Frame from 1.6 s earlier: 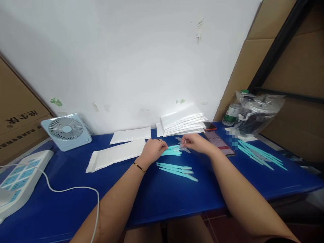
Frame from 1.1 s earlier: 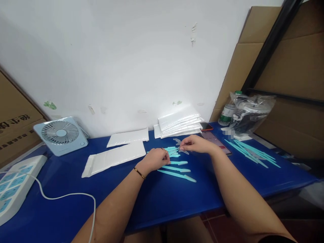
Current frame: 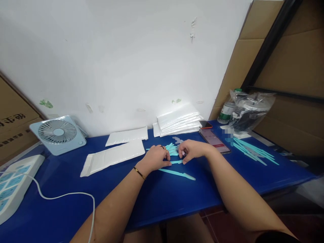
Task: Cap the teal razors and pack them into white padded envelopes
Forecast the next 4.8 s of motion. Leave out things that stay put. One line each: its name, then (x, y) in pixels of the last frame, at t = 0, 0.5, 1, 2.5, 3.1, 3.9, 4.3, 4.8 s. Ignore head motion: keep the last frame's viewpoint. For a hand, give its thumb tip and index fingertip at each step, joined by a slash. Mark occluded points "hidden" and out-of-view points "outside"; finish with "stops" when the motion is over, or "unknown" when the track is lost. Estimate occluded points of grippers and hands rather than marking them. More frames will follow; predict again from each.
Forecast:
teal razor: (177, 173) (177, 173) (171, 147) hidden hidden hidden hidden hidden
left hand: (171, 164)/(168, 161) (169, 157)/(166, 152) (166, 153)/(165, 154) (166, 158)/(165, 159) (162, 151)/(162, 153) (169, 159)/(169, 162) (162, 153)/(160, 153) (158, 149)/(159, 151)
right hand: (185, 163)/(182, 159) (184, 145)/(184, 145) (180, 148)/(175, 144) (182, 149)/(180, 145) (187, 150)/(186, 149) (185, 159)/(184, 157) (185, 150)/(181, 150) (181, 145)/(177, 145)

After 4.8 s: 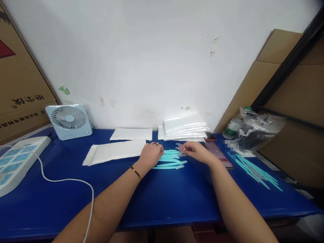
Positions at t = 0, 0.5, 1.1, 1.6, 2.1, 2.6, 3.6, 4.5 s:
left hand: (161, 151)/(162, 154) (168, 159)/(167, 159) (162, 153)/(161, 155) (168, 158)/(167, 160) (162, 159)/(160, 160) (162, 150)/(160, 152) (166, 158)/(164, 159) (160, 155)/(161, 156)
right hand: (184, 152)/(181, 151) (182, 158)/(180, 156) (185, 153)/(185, 154) (183, 157)/(181, 156) (188, 151)/(189, 151) (187, 144)/(188, 143) (182, 146)/(183, 150) (186, 152)/(185, 152)

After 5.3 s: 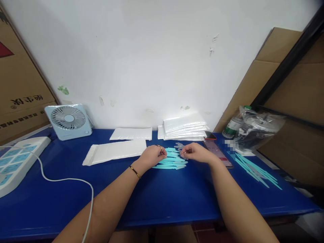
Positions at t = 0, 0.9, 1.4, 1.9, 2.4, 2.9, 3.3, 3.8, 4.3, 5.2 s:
left hand: (164, 156)/(165, 157) (162, 158)/(161, 159) (163, 157)/(163, 159) (165, 157)/(165, 156) (162, 153)/(162, 156) (162, 151)/(162, 153) (164, 152)/(164, 154) (160, 150)/(160, 149) stops
right hand: (183, 156)/(182, 157) (189, 159)/(187, 159) (182, 160)/(182, 160) (185, 152)/(184, 153) (184, 151)/(184, 152) (183, 144)/(182, 146) (179, 146)/(180, 149) (186, 148)/(183, 147) (183, 145)/(183, 146) (181, 148)/(180, 149)

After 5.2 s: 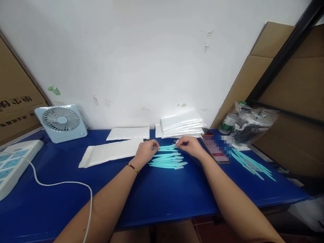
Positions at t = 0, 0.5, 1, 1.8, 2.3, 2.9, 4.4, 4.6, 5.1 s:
left hand: (159, 148)/(158, 148) (159, 148)/(161, 146) (166, 153)/(165, 149) (166, 154)/(166, 150) (160, 149)/(161, 151) (160, 150)/(162, 153) (160, 150)/(161, 151) (163, 150)/(164, 147) (171, 157)/(166, 146)

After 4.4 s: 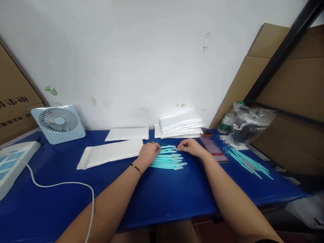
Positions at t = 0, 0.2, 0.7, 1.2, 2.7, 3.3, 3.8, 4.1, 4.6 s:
white padded envelope: (111, 153) (111, 153) (111, 153) (111, 153) (111, 153) (109, 155) (140, 185) (138, 181) (140, 175)
bunch of teal razors: (168, 159) (168, 159) (171, 160) (171, 160) (171, 184) (176, 173) (195, 166) (186, 169) (184, 169)
left hand: (158, 150)/(160, 151) (162, 151)/(162, 147) (170, 157)/(165, 146) (171, 165)/(166, 154) (168, 186)/(165, 184) (149, 170)/(150, 147) (128, 197)/(136, 210) (136, 175)/(126, 156) (154, 195)/(155, 153)
right hand: (177, 149)/(177, 149) (176, 149)/(175, 148) (173, 150)/(174, 150) (176, 169)/(169, 155) (178, 174)/(173, 169) (179, 168)/(180, 167) (191, 162)/(194, 161) (185, 164)/(188, 163) (191, 165)/(190, 163)

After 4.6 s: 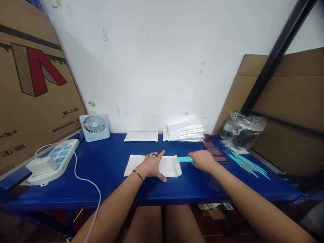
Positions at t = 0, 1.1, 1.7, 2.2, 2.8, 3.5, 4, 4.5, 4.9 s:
white padded envelope: (153, 166) (168, 146) (167, 143) (172, 147) (165, 170) (163, 166) (140, 125) (139, 133) (139, 133)
white padded envelope: (184, 124) (184, 124) (184, 124) (184, 124) (184, 124) (184, 124) (184, 124) (185, 125) (172, 118)
left hand: (164, 180)/(164, 150) (172, 143)/(169, 131) (168, 136)/(166, 127) (160, 149)/(165, 148) (163, 193)/(165, 190) (153, 186)/(156, 176) (144, 178)/(148, 174) (149, 177)/(151, 176) (169, 161)/(171, 155)
right hand: (193, 161)/(193, 159) (181, 125)/(171, 126) (185, 138)/(173, 129) (181, 157)/(181, 155) (178, 190)/(176, 189) (178, 177)/(173, 176) (153, 121)/(154, 122) (194, 119)/(200, 120) (185, 115)/(189, 113)

